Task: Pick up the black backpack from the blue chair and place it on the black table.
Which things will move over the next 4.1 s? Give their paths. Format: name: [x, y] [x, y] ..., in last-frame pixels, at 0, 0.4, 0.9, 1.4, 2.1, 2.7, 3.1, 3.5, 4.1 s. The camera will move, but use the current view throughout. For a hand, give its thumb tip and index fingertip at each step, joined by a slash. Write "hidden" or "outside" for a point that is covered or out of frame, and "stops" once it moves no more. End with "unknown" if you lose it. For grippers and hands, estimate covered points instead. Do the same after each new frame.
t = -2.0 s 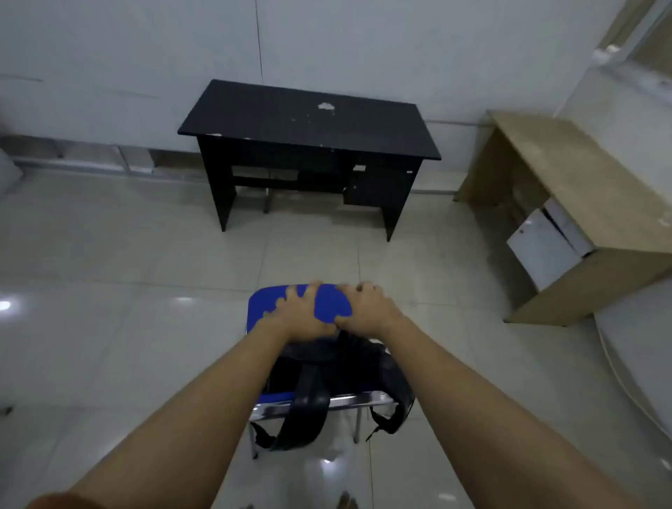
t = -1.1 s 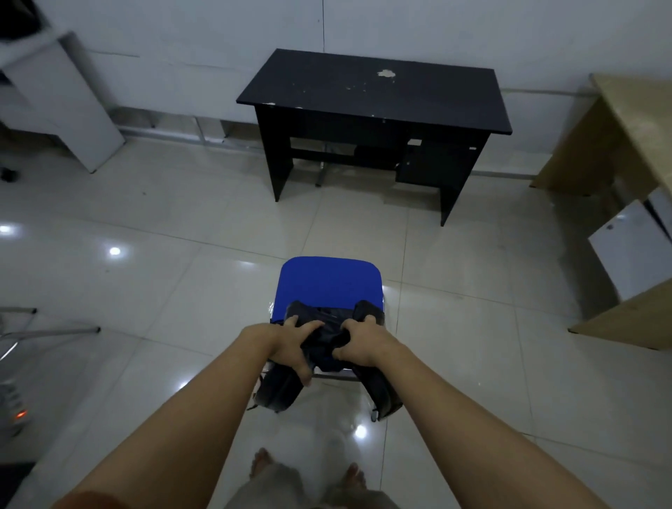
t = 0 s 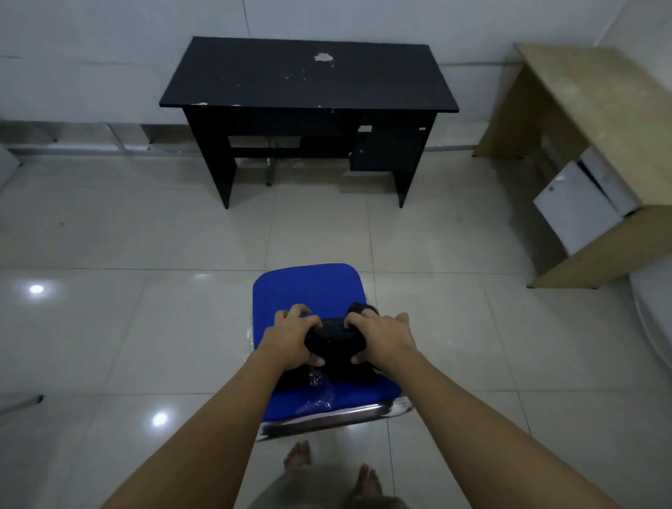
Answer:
black backpack: [334, 352] [321, 346] [344, 331] [452, 250] [468, 135] [467, 37] outside outside [395, 2]
left hand: [323, 363]/[321, 331] [306, 348]/[310, 322] [335, 299]/[332, 289] [426, 208]/[432, 192] [484, 75]/[481, 63] outside outside outside outside
right hand: [353, 360]/[350, 327] [343, 331]/[350, 314] [388, 293]/[377, 286] [484, 190]/[480, 176] [508, 37]/[491, 74] outside outside outside outside

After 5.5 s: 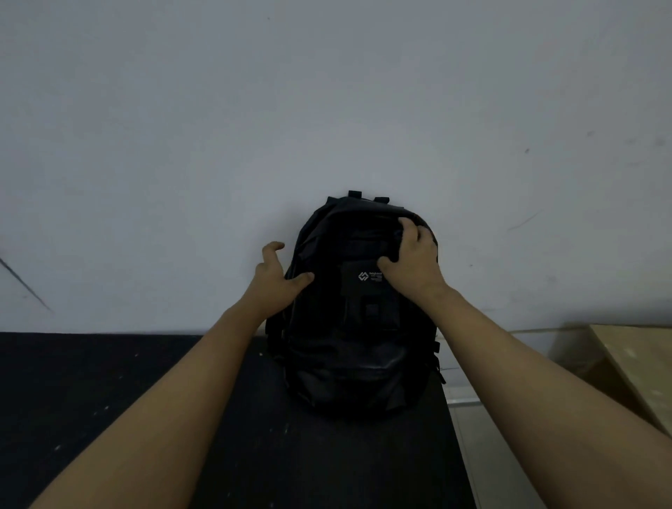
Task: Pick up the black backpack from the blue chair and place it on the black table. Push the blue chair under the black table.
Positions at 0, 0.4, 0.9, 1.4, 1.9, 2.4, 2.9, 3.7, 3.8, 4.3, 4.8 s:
black backpack: [355, 310] [344, 329] stops
left hand: [313, 273]/[282, 243] [219, 426]/[196, 365] unknown
right hand: [380, 259]/[404, 221] [315, 385]/[306, 340] unknown

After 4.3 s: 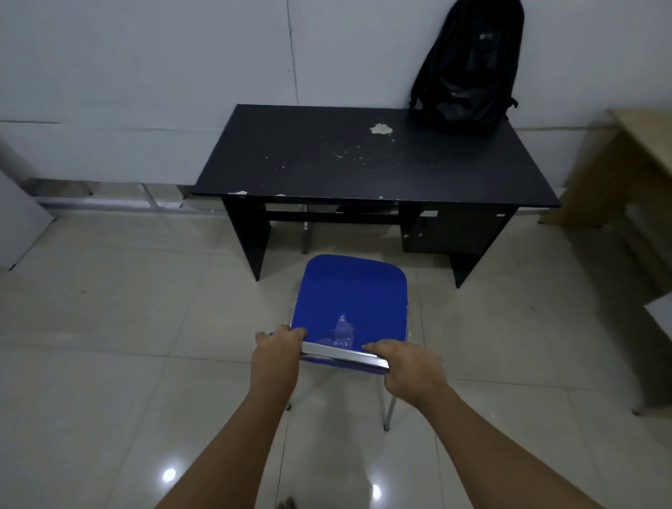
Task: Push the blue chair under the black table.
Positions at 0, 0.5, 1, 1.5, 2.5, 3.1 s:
blue chair with metal frame: [348, 317] [351, 280] [350, 260] [364, 260] [353, 263] [356, 258]
left hand: [296, 347]/[302, 338] [310, 262]/[307, 254] [316, 220]/[318, 215] [347, 214]/[349, 207] [323, 204]/[324, 204] [318, 189]/[321, 189]
right hand: [389, 368]/[366, 344] [370, 278]/[360, 259] [376, 229]/[367, 215] [410, 213]/[400, 205] [397, 200]/[400, 208] [398, 186]/[397, 195]

